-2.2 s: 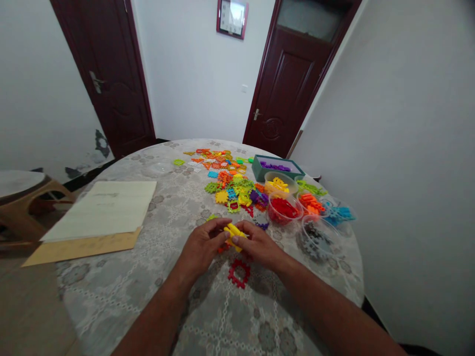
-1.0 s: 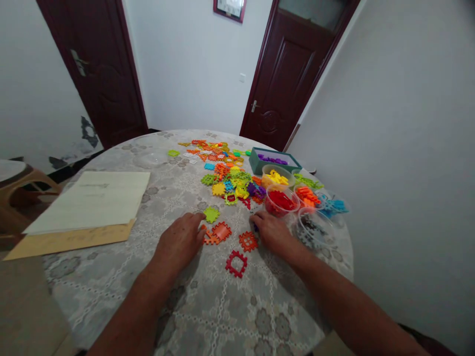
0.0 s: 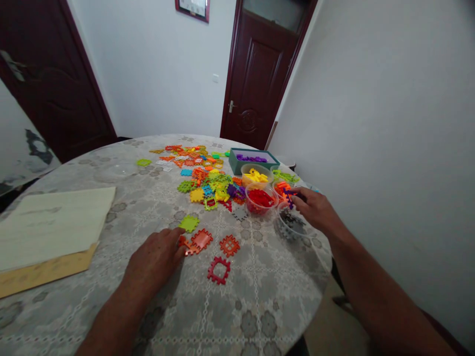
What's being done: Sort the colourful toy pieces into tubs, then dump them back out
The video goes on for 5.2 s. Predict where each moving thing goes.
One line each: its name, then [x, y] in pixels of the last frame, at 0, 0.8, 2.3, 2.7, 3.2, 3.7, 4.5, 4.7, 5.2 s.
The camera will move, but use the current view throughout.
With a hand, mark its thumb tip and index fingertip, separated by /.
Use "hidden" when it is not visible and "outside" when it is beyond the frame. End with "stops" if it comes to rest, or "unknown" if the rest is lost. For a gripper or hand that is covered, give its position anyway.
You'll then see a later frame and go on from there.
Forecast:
thin purple toy piece: [290, 199] [259, 153] hidden hidden hidden hidden hidden hidden hidden
orange lattice square piece: [230, 245] [230, 245] [230, 245] [233, 247] [212, 244] [207, 239] [213, 244] stops
left hand: [181, 245]/[183, 235] [181, 246]/[185, 238] [183, 251]/[185, 244] [183, 255]/[187, 241] [182, 249]/[186, 247] [190, 253]/[195, 245] [187, 252]/[199, 224] [188, 250]/[200, 223] [197, 245]/[207, 219]
right hand: [293, 198]/[288, 195] [264, 158]/[262, 153] [262, 228]/[253, 218] [236, 250]/[231, 243] [216, 241]/[216, 243] [209, 243]/[203, 238] [216, 248]/[214, 246] [219, 249]/[209, 250] [218, 251]/[206, 250]

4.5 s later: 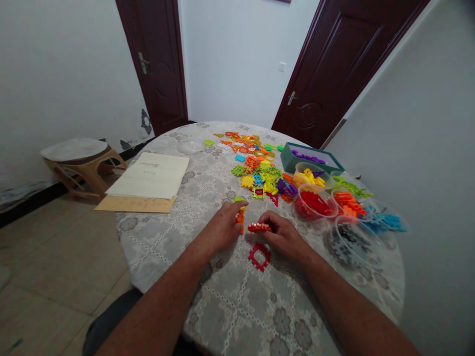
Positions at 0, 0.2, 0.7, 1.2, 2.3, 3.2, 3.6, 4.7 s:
orange lattice square piece: [258, 227] [256, 230] [257, 228] [271, 210] [262, 220] [310, 192] [308, 194] hidden
orange square frame piece: [241, 215] [242, 214] [254, 225] hidden hidden hidden hidden hidden
red square frame piece: [259, 257] [259, 257] [259, 257] [263, 256] [259, 224] [307, 198] [305, 199] hidden
left hand: [235, 225]/[248, 205] [236, 224]/[249, 204] [246, 223]/[258, 202] [257, 260]/[261, 254] [253, 220]/[257, 220] [257, 224]/[257, 213] [256, 226]/[260, 218] [216, 200]/[217, 194]
right hand: [261, 232]/[259, 230] [264, 234]/[256, 231] [263, 235]/[253, 230] [270, 215]/[269, 203] [264, 227]/[261, 209] [313, 196]/[308, 188] [312, 196]/[313, 187] [243, 213]/[242, 199]

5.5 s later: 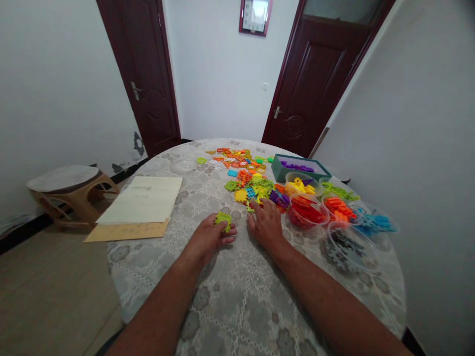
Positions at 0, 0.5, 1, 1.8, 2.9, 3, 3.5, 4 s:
lime green solid square piece: [223, 221] [224, 221] [224, 221] [223, 226] [220, 223] [220, 224] [222, 217] [244, 228]
lime green frame piece: [252, 206] [249, 208] [248, 208] [247, 210] [236, 216] [238, 215] [224, 227] [246, 233]
left hand: [230, 224]/[230, 220] [230, 220]/[228, 218] [228, 221]/[229, 214] [225, 216]/[226, 215] [217, 211]/[222, 213] [215, 211]/[222, 214] [234, 224]/[231, 211] [250, 233]/[239, 210]
right hand: [249, 215]/[250, 203] [249, 215]/[251, 210] [241, 219]/[240, 207] [243, 225]/[240, 224] [240, 221]/[241, 221] [245, 215]/[244, 218] [230, 233]/[226, 227] [249, 234]/[247, 229]

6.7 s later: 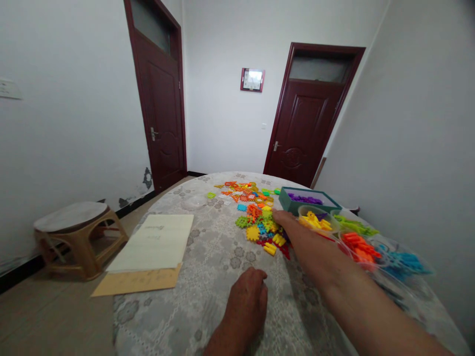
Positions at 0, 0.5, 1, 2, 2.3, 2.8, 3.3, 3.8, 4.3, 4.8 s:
heap of mixed colourful toy pieces: hidden hidden [256, 235] [256, 247] [259, 248] [255, 244] [257, 245] [254, 239] stops
purple solid square piece: hidden hidden hidden [299, 291] [299, 291] [289, 300] [274, 271] [281, 284] [272, 295] [272, 295]
purple ridged block: hidden hidden hidden hidden hidden [294, 255] [296, 254] [290, 275] [293, 270] [292, 267]
left hand: [260, 291]/[268, 281] [257, 289]/[262, 269] [257, 292]/[247, 255] [258, 294]/[250, 260] [262, 297]/[252, 260] [272, 315]/[267, 267] [256, 278]/[255, 256] [266, 294]/[272, 271] [260, 282]/[260, 273] [272, 281]/[270, 263]

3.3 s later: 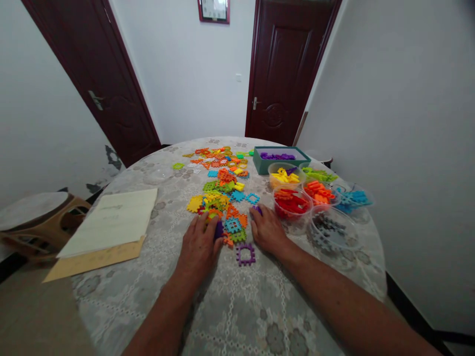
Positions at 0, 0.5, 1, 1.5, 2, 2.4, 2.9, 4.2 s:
purple solid square piece: [219, 231] [228, 241] [223, 250] [223, 250] [223, 250] [226, 249] [234, 238] [257, 213]
purple ridged block: [258, 210] [247, 229] [254, 224] [247, 223] [241, 227] [236, 230] [230, 234] [255, 209]
purple ridged block: hidden hidden [219, 221] [221, 224] [195, 219] [202, 223] [224, 233] [253, 209]
left hand: [219, 237]/[218, 218] [227, 247]/[233, 228] [221, 239]/[223, 231] [229, 237]/[229, 223] [201, 223]/[202, 218] [208, 228]/[206, 219] [230, 239]/[231, 227] [228, 234]/[228, 223]
right hand: [253, 221]/[251, 210] [245, 235]/[241, 223] [252, 226]/[252, 218] [247, 230]/[243, 211] [236, 246]/[228, 227] [230, 257]/[221, 240] [236, 240]/[231, 229] [265, 217]/[260, 211]

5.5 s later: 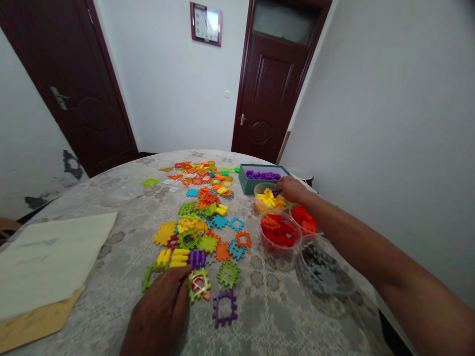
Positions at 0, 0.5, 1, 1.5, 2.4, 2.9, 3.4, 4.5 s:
orange round-hole square piece: [243, 239] [243, 239] [243, 239] [243, 240] [197, 272] [178, 267] [192, 274] [190, 269]
orange solid square piece: [223, 251] [223, 251] [223, 251] [223, 251] [219, 260] [225, 252] [226, 260] [234, 256]
left hand: [188, 282]/[192, 272] [187, 281]/[190, 271] [185, 281]/[190, 271] [189, 283]/[195, 274] [191, 284]/[196, 279] [179, 273]/[182, 272] [188, 277]/[188, 275] [184, 274]/[185, 267]
right hand: [281, 192]/[277, 191] [277, 174]/[279, 169] [265, 181]/[267, 176] [249, 253]/[238, 238] [219, 276]/[211, 266] [228, 260]/[225, 246] [229, 260]/[224, 258] [234, 253]/[233, 244]

